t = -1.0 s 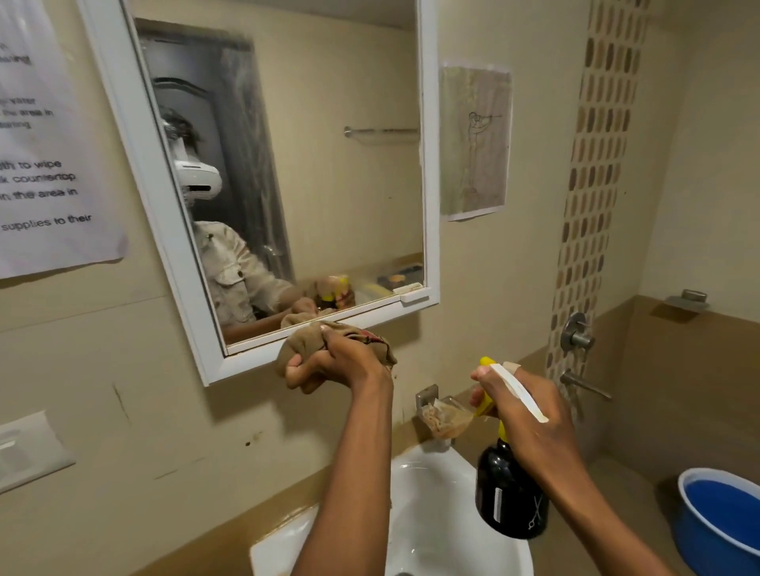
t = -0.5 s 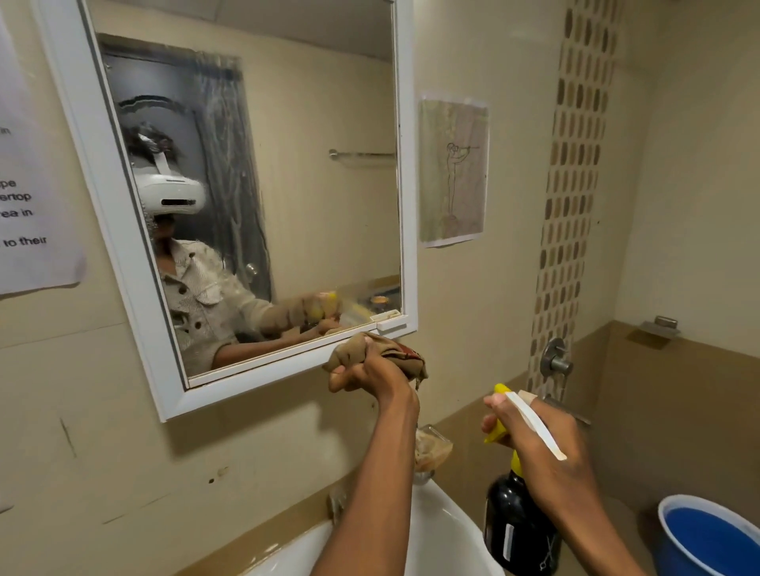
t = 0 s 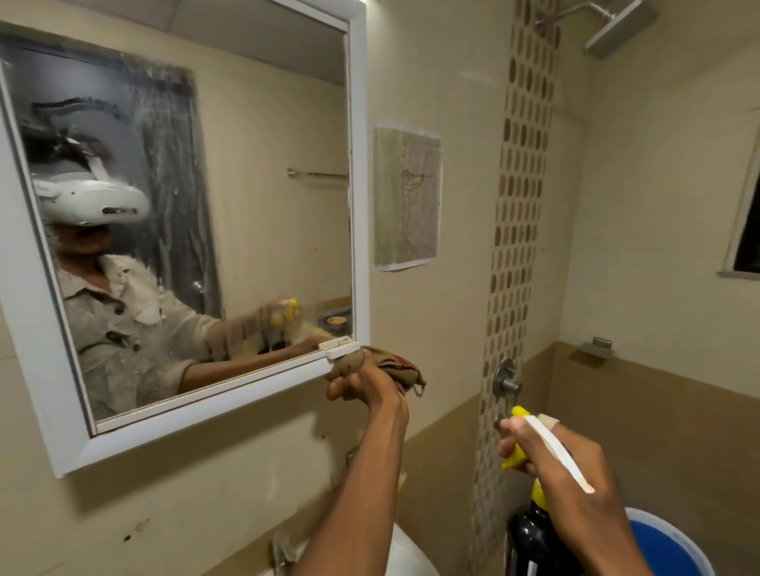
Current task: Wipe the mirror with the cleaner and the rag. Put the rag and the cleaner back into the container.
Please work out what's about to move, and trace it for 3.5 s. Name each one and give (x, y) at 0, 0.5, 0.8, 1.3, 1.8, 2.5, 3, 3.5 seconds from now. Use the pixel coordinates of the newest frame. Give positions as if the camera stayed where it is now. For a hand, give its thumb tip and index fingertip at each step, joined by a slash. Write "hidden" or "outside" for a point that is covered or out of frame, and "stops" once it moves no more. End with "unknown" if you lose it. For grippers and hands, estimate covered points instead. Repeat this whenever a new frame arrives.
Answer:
brown rag with red stripe: (382, 366) (398, 405) (334, 510) outside hidden outside outside outside
black spray bottle with yellow nozzle: (537, 525) (499, 480) outside outside outside outside outside outside
left hand: (369, 356)/(349, 372) (403, 376)/(395, 380) (340, 455)/(339, 446) outside outside outside outside outside
right hand: (512, 421)/(498, 436) (464, 367)/(451, 386) (393, 409)/(382, 431) outside outside outside outside outside

